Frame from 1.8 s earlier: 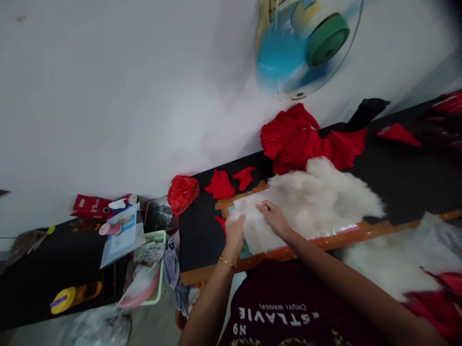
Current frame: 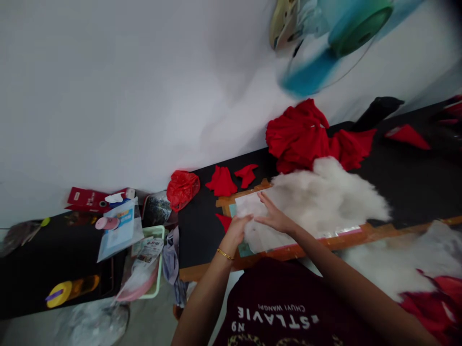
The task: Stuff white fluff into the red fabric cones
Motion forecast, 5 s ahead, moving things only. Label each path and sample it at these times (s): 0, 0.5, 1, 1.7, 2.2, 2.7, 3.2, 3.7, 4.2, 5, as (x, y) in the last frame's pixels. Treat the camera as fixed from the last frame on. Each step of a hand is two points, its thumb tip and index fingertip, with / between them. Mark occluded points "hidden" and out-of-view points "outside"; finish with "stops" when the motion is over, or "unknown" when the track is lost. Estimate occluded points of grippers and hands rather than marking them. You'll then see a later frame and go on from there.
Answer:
tuft of white fluff: (250, 221) (250, 212) (257, 216) (253, 216) (252, 215) (248, 211) (255, 220) (233, 207) (244, 214) (250, 225)
left hand: (256, 214)/(254, 208) (242, 207)/(237, 201) (253, 212)/(252, 205) (250, 219)/(250, 215) (251, 213)/(251, 209) (255, 215)/(252, 209) (257, 213)/(255, 209) (244, 209)/(243, 206) (254, 218)/(252, 212) (251, 217)/(251, 215)
right hand: (255, 220)/(254, 199) (264, 219)/(255, 211) (261, 222)/(253, 211) (256, 221)/(254, 216) (259, 216)/(256, 216) (271, 206)/(270, 192) (261, 225)/(251, 213) (281, 208)/(277, 204) (246, 212)/(241, 210) (250, 222)/(244, 215)

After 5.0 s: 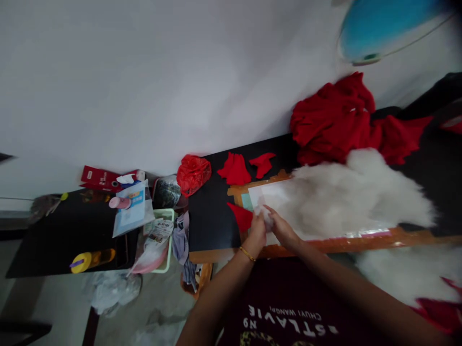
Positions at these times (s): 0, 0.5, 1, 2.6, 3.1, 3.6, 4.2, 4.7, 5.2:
red fabric cone: (240, 216) (240, 216) (241, 214) (259, 234) (283, 248) (310, 265) (268, 240) (287, 263) (264, 242)
tuft of white fluff: (265, 217) (285, 219) (284, 224) hidden hidden hidden hidden hidden hidden
left hand: (266, 209)/(265, 207) (255, 234)/(253, 220) (246, 216)/(248, 216) unknown
right hand: (266, 214)/(259, 206) (282, 218)/(286, 221) (278, 218)/(279, 223) (242, 225)/(237, 198) unknown

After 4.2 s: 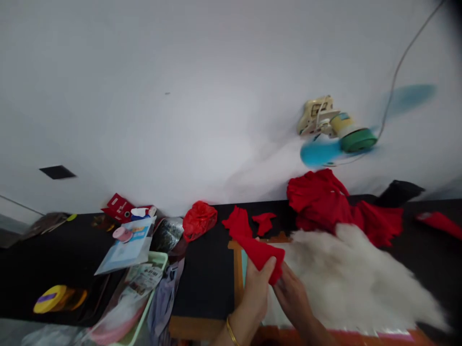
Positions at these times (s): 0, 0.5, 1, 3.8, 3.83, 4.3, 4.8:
red fabric cone: (263, 256) (265, 262) (259, 259) (273, 275) (272, 271) (273, 275) (257, 264)
left hand: (272, 256)/(260, 240) (265, 251)/(264, 246) (266, 250)/(257, 244) (276, 253)/(266, 248) (276, 252)/(265, 248) (277, 257)/(268, 253) (247, 242)/(252, 246)

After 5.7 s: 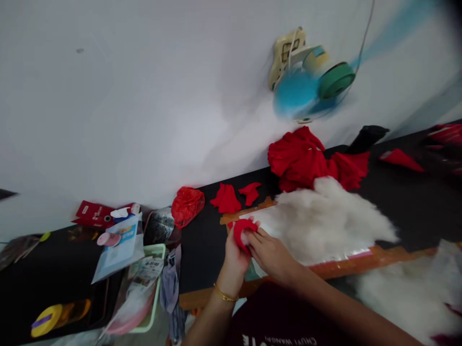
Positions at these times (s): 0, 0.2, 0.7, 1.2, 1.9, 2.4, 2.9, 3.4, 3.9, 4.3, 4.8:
red fabric cone: (244, 233) (245, 231) (249, 234) (255, 233) (251, 236) (254, 238) (264, 241) (260, 239) (252, 235) (256, 232) (250, 233)
tuft of white fluff: (245, 236) (248, 235) (254, 234) (255, 233) (251, 235) (254, 238) (263, 241) (261, 240) (248, 237) (257, 242) (251, 241)
left hand: (239, 221)/(249, 221) (244, 223)/(252, 221) (244, 221)/(247, 224) (245, 226)/(243, 224) (247, 240)/(237, 227) (251, 239)/(246, 232) (258, 241)/(256, 234) (248, 237)/(248, 232) (250, 237)/(244, 234) (253, 245)/(245, 232) (248, 244)/(238, 230)
right hand: (251, 246)/(242, 239) (252, 242)/(247, 239) (257, 232)/(253, 230) (262, 227)/(255, 221) (259, 234)/(255, 218) (264, 239)/(256, 223) (266, 235)/(262, 232) (267, 234)/(265, 222) (259, 239)/(260, 239) (264, 238)/(262, 232) (259, 238)/(258, 230)

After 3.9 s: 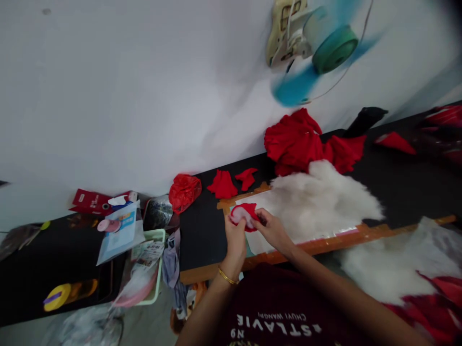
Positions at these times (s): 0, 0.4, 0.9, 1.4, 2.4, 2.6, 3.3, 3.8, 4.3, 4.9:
red fabric cone: (246, 215) (250, 213) (245, 213) (250, 213) (251, 214) (248, 212) (253, 209) (251, 212) (238, 214) (237, 216)
tuft of white fluff: (243, 217) (251, 222) (245, 221) (249, 218) hidden hidden hidden hidden (235, 216) (239, 221)
left hand: (244, 218)/(238, 215) (247, 224)/(240, 213) (243, 224)/(233, 212) (249, 221)/(238, 209) (243, 209)/(237, 200) (239, 204)/(236, 202) (258, 207)/(244, 199) (248, 204)/(246, 200) (232, 204)/(233, 205) (233, 208)/(233, 210)
right hand: (253, 218)/(254, 218) (258, 218)/(256, 213) (253, 218)/(252, 211) (259, 219)/(257, 214) (256, 227)/(249, 216) (266, 218)/(260, 213) (255, 218)/(250, 214) (252, 213)/(248, 209) (268, 219)/(265, 214) (246, 225)/(244, 223)

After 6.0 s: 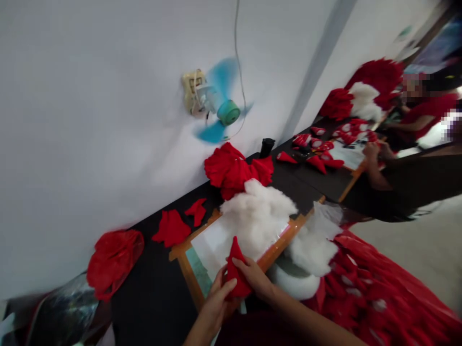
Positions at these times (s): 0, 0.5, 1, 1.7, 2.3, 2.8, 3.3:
red fabric cone: (238, 270) (286, 207) (319, 165) stops
red fabric cone: (195, 207) (195, 207) (195, 207) (195, 207) (207, 245) (204, 276) (200, 274)

